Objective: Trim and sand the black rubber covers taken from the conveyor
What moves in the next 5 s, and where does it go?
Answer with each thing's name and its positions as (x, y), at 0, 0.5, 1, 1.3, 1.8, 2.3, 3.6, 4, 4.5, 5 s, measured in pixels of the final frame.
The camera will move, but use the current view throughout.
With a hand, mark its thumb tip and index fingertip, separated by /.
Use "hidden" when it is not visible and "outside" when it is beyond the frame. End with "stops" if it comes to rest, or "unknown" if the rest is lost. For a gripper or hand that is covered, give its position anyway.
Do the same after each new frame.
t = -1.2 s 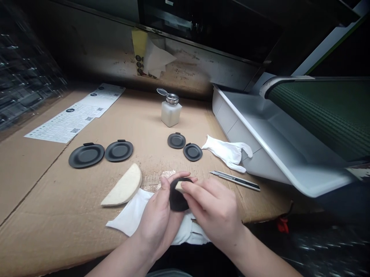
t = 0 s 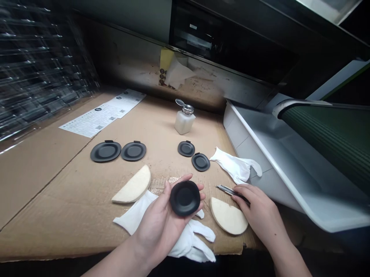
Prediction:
black oval rubber cover: (185, 199) (180, 194) (179, 193) (179, 194) (181, 193) (181, 194) (189, 202) (196, 203) (190, 202) (184, 201)
silver and black utility knife: (235, 194) (207, 202) (191, 198) (190, 199) (188, 199) (191, 200) (244, 197) stops
white cotton glove: (236, 165) (236, 165) (236, 165) (236, 165) (236, 165) (236, 165) (231, 151) (250, 151) (193, 119) (195, 113)
left hand: (173, 182)/(189, 178) (167, 180)/(179, 174) (171, 183)/(180, 175) (171, 183)/(180, 175) (172, 182)/(180, 174) (170, 182)/(180, 175) (184, 195)/(190, 179) (194, 208)/(198, 186) unknown
right hand: (235, 194)/(233, 189) (208, 206)/(204, 192) (194, 203)/(189, 188) (193, 203)/(188, 188) (193, 204)/(187, 190) (198, 206)/(191, 192) (238, 141)/(233, 142) (267, 135)/(260, 133) (188, 104)/(190, 103) (196, 98)/(196, 99)

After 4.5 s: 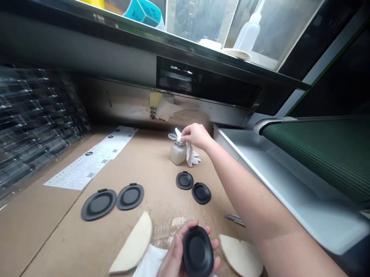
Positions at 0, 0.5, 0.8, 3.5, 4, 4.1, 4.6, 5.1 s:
black oval rubber cover: (203, 252) (197, 251) (196, 251) (192, 199) stops
black oval rubber cover: hidden hidden hidden hidden hidden hidden outside (209, 263)
white cotton glove: (190, 150) (191, 146) (236, 167) hidden hidden hidden hidden (302, 262)
right hand: (183, 137)/(184, 136) (190, 134)/(190, 134) (250, 153)/(248, 153) unknown

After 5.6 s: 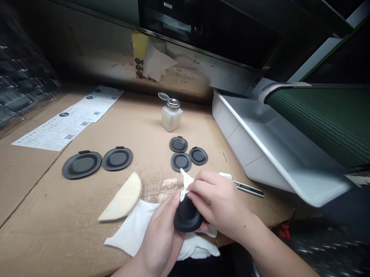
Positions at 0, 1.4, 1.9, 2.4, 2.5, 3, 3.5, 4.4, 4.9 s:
black oval rubber cover: (188, 213) (190, 209) (187, 205) (187, 206) (186, 207) (187, 205) stops
notched half-round cream sanding pad: (227, 208) (227, 208) (227, 208) (235, 197) (226, 198) (198, 203) (225, 183) (200, 203) (199, 223)
white cotton glove: (190, 183) (238, 164) (224, 160) (229, 163) stops
left hand: (183, 192)/(192, 198) (185, 190)/(193, 184) (178, 189)/(190, 181) (174, 187)/(192, 186) (174, 188)/(192, 186) (176, 188)/(190, 186) (177, 188)/(190, 186) (174, 188)/(190, 186) (174, 186)/(187, 185)
right hand: (193, 190)/(193, 198) (251, 154)/(246, 153) (225, 166)/(221, 160) (237, 207)/(227, 191) (233, 213)/(222, 196) (208, 211)/(196, 203) (222, 187)/(216, 176) (207, 212)/(199, 201) (212, 227)/(204, 221)

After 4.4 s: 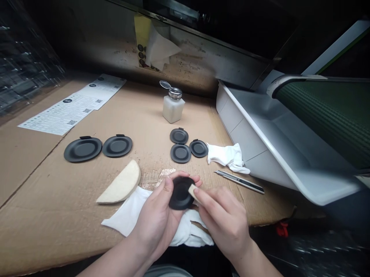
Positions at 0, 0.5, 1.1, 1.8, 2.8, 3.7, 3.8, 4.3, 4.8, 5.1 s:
notched half-round cream sanding pad: (195, 193) (193, 213) (212, 192) (189, 209) (193, 190) (189, 189) (183, 187) (203, 189) (166, 201) (166, 201)
left hand: (169, 177)/(185, 176) (169, 175)/(183, 175) (170, 175)/(184, 174) (168, 176)/(182, 173) (171, 179)/(189, 177) (166, 175)/(187, 171) (166, 175)/(187, 172) (166, 176)/(186, 173) (157, 175)/(187, 176) (159, 175)/(188, 176)
right hand: (201, 203)/(193, 190) (206, 217)/(197, 210) (214, 194)/(210, 184) (197, 213)/(188, 207) (200, 192)/(193, 184) (202, 195)/(195, 185) (192, 197)/(184, 188) (201, 189)/(199, 178) (172, 209)/(164, 194) (174, 205)/(166, 191)

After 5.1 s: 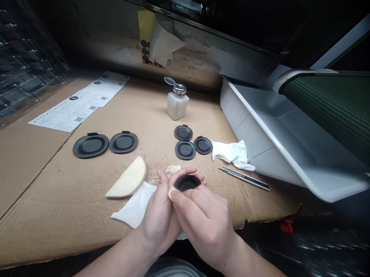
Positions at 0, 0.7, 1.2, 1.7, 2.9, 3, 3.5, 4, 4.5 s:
notched half-round cream sanding pad: (174, 195) (209, 193) (188, 193) (189, 197) (189, 202) (191, 202) (217, 169) (218, 178) (219, 183)
left hand: (165, 170)/(194, 171) (169, 169)/(193, 166) (169, 170)/(192, 169) (165, 169)/(194, 167) (172, 171)/(195, 171) (172, 171)/(193, 171) (175, 172)/(195, 170) (170, 169)/(193, 167) (172, 170)/(192, 168)
right hand: (180, 199)/(173, 185) (208, 194)/(202, 185) (189, 196)/(184, 187) (198, 203)/(192, 194) (195, 210)/(189, 200) (196, 211)/(192, 201) (221, 181)/(219, 171) (221, 187)/(215, 176) (220, 190)/(215, 180)

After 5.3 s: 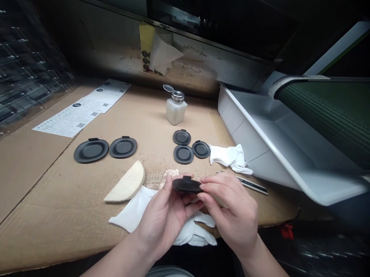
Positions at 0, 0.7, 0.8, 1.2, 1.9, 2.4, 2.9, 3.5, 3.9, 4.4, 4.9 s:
black oval rubber cover: (187, 185) (197, 201) (202, 203) (204, 204) (191, 193) (192, 195) (189, 193) (198, 194) (201, 206) (194, 197) (195, 197)
silver and black utility knife: (246, 183) (246, 183) (246, 183) (246, 183) (246, 183) (246, 183) (246, 183) (246, 183) (237, 178) (239, 193) (261, 193)
white cotton glove: (230, 157) (230, 157) (230, 157) (226, 152) (205, 161) (203, 162) (225, 152) (225, 145) (232, 148) stops
left hand: (174, 176)/(191, 176) (198, 215)/(196, 171) (201, 223)/(197, 173) (205, 222)/(200, 175) (180, 179)/(194, 175) (183, 183)/(196, 179) (179, 180)/(191, 172) (191, 199)/(197, 176) (214, 225)/(208, 184) (207, 209)/(199, 177) (211, 209)/(201, 177)
right hand: (204, 192)/(199, 190) (210, 197)/(204, 189) (215, 192)/(206, 187) (223, 160)/(218, 160) (198, 175)/(191, 175) (197, 175)/(194, 181) (239, 149)/(234, 146) (231, 156)/(224, 151) (232, 177)/(229, 175) (245, 200)/(232, 189) (242, 198)/(230, 190)

